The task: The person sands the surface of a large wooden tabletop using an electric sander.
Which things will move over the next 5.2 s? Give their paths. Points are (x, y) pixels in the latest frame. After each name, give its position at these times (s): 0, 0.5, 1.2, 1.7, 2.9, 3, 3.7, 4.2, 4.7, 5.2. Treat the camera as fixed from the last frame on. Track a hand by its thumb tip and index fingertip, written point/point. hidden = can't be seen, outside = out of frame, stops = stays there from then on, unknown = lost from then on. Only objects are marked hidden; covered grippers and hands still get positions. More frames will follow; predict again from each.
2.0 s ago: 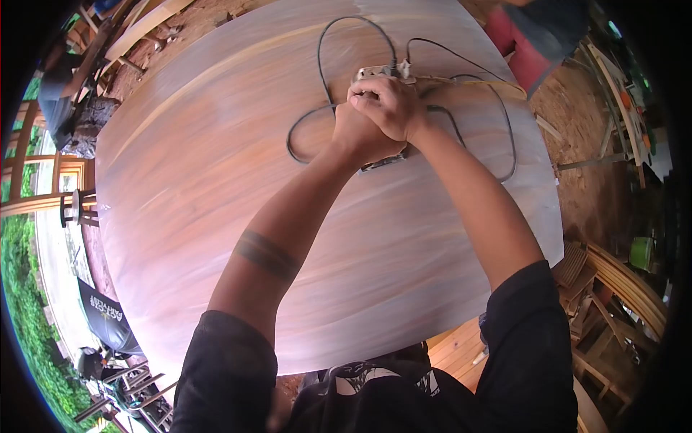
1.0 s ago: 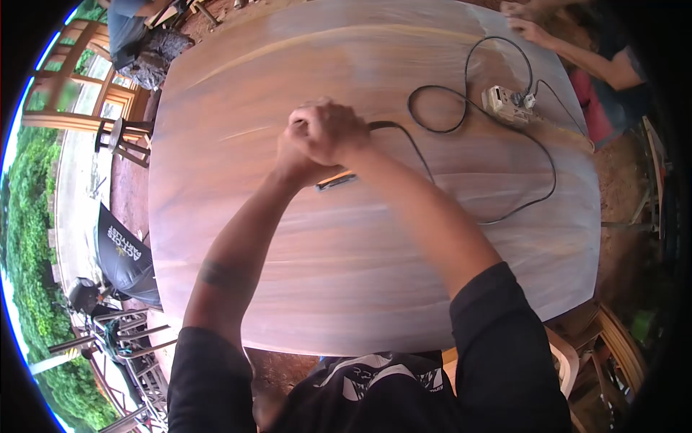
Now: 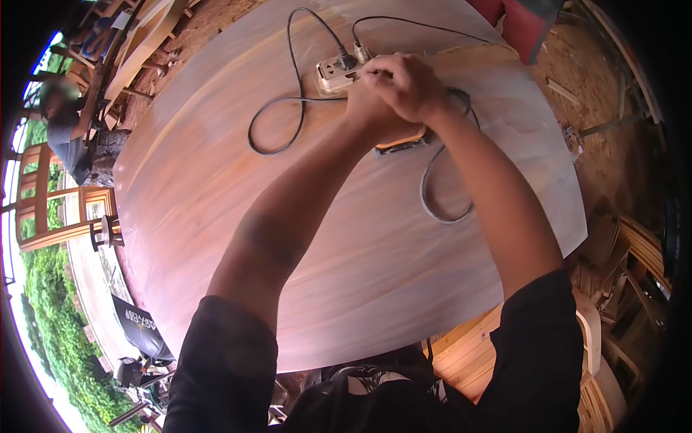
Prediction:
orange and black electric sander: (400, 135) (377, 134) (232, 222) (193, 252) (154, 286) (151, 288) (139, 297) (139, 300) (137, 300) (138, 307)
left hand: (417, 120)/(410, 95) (396, 108)/(393, 82) (236, 196)/(230, 175) (190, 233)/(185, 224) (149, 276)/(143, 269) (146, 278)/(140, 271) (134, 289)/(126, 281) (132, 289)/(126, 285) (131, 291)/(125, 286) (134, 301)/(127, 293)
right hand: (367, 78)/(370, 76) (344, 76)/(346, 75) (190, 183)/(199, 177) (157, 225)/(165, 215) (126, 271)/(131, 263) (124, 275)/(128, 267) (116, 288)/(121, 280) (114, 295)/(119, 287) (113, 296)/(118, 289) (115, 303)/(120, 296)

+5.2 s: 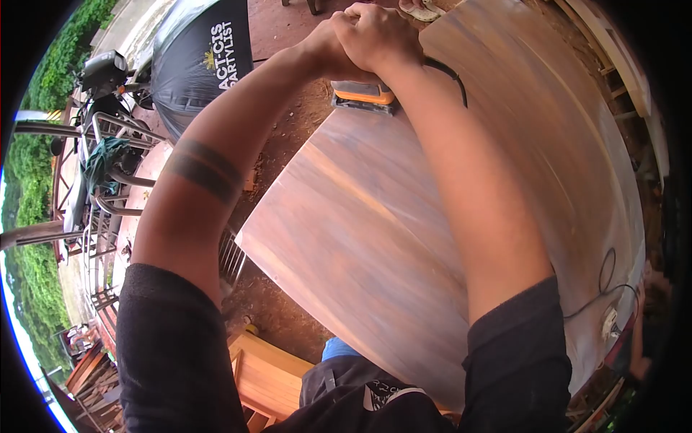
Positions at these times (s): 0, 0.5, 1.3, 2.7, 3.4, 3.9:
orange and black electric sander: (363, 93) (432, 139) (538, 253) (583, 363) (582, 383) (585, 384)
left hand: (384, 82)/(385, 49) (448, 128)/(459, 92) (527, 239)/(554, 223) (579, 360)/(590, 357) (585, 379)/(594, 376) (589, 388)/(593, 385)
right hand: (343, 10)/(355, 19) (423, 54)/(428, 56) (577, 224)/(573, 212) (602, 355)/(603, 348) (603, 377)/(604, 370) (605, 385)/(604, 378)

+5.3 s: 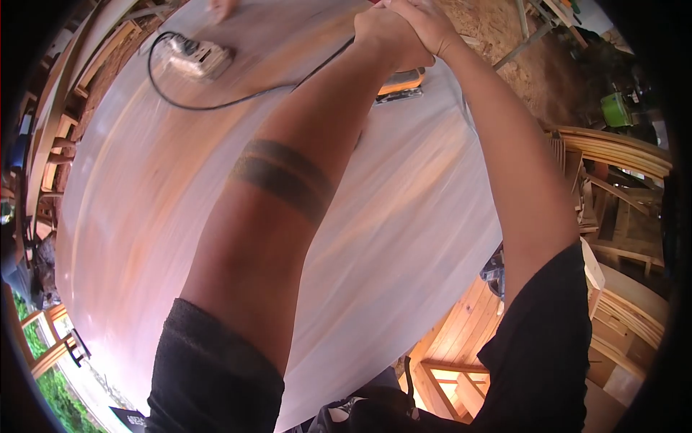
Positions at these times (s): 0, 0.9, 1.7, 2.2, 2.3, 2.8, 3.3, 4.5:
orange and black electric sander: (399, 81) (155, 221) (107, 316) (108, 351) (110, 356) (114, 347) (130, 291) (106, 370)
left hand: (423, 52)/(422, 31) (149, 196)/(136, 171) (95, 306)/(87, 295) (98, 342)/(88, 333) (100, 347)/(90, 336) (106, 332)/(90, 320) (117, 279)/(107, 259) (97, 366)/(88, 356)
right hand: (389, 1)/(380, 10) (99, 178)/(113, 160) (69, 296)/(75, 283) (74, 340)/(78, 328) (77, 347)/(81, 334) (78, 333)/(83, 319) (81, 256)/(93, 241) (77, 359)/(79, 348)

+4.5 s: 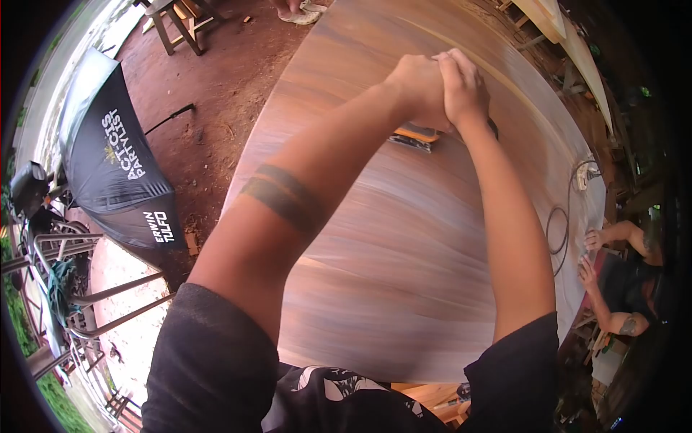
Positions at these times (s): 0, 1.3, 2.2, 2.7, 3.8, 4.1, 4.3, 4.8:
orange and black electric sander: (415, 132) (309, 129) (505, 207) (541, 239) (439, 198) (352, 166) (317, 155) (277, 150)
left hand: (445, 123)/(446, 92) (331, 107)/(331, 68) (519, 202)/(530, 179) (557, 242)/(564, 223) (472, 190)/(476, 167) (386, 151)/(385, 120) (348, 136)/(354, 100) (298, 136)/(268, 101)
right hand: (441, 55)/(437, 59) (290, 42)/(311, 48) (537, 155)/(531, 158) (577, 206)/(569, 201) (481, 126)/(475, 127) (374, 75)/(383, 84) (332, 63)/(349, 74) (349, 258)/(392, 217)

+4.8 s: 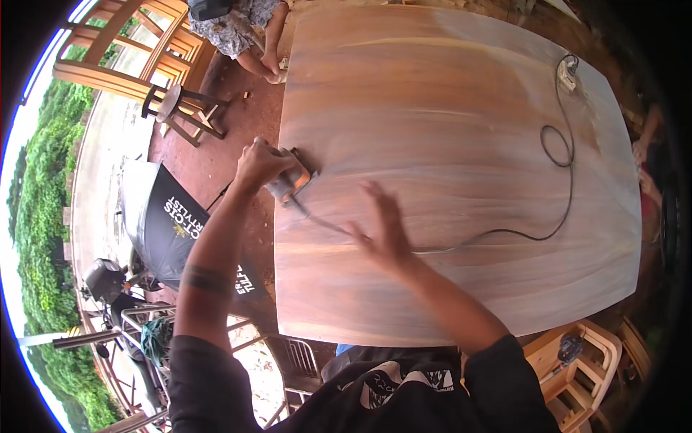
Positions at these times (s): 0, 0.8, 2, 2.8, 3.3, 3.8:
orange and black electric sander: (288, 176) (456, 134) (580, 153) (463, 110) (351, 109) (273, 122)
left hand: (293, 162)/(271, 150) (452, 130)/(458, 105) (594, 147)/(591, 128) (476, 92)/(462, 72) (363, 92)/(333, 72) (273, 102)/(255, 98)
right hand: (349, 221)/(364, 182) (587, 238)/(589, 228) (588, 244)/(588, 232) (591, 241)/(590, 235) (589, 235)/(592, 232) (582, 225)/(582, 219)

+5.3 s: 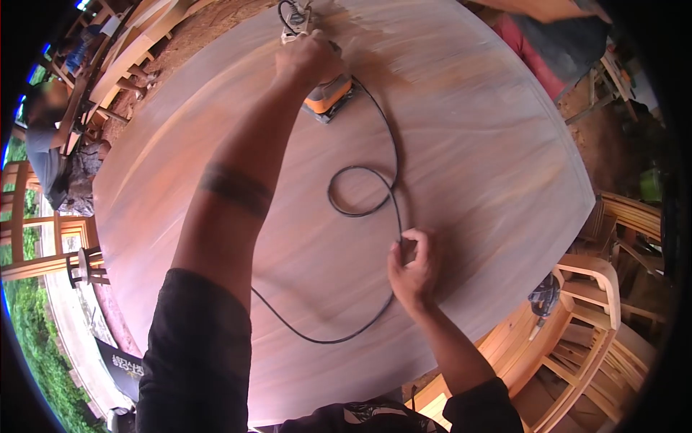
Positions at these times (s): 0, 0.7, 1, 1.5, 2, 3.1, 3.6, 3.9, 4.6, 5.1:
orange and black electric sander: (328, 93) (386, 88) (306, 125) (171, 221) (119, 272) (166, 246) (296, 150) (373, 103) (372, 99) (365, 115)
left hand: (340, 64)/(320, 45) (393, 56)/(382, 39) (306, 96)/(291, 73) (161, 204)/(148, 189) (111, 261)/(98, 257) (157, 235)/(146, 218) (301, 126)/(286, 102) (388, 77)/(370, 52) (386, 75)/(366, 50) (380, 88)/(368, 68)
right hand: (396, 246)/(406, 234) (407, 242)/(407, 233) (412, 245)/(410, 235) (422, 235)/(424, 225) (391, 236)/(403, 219) (372, 255)/(391, 234) (377, 267)/(382, 261) (446, 262)/(450, 256) (454, 257)/(457, 256) (459, 268)/(459, 257)

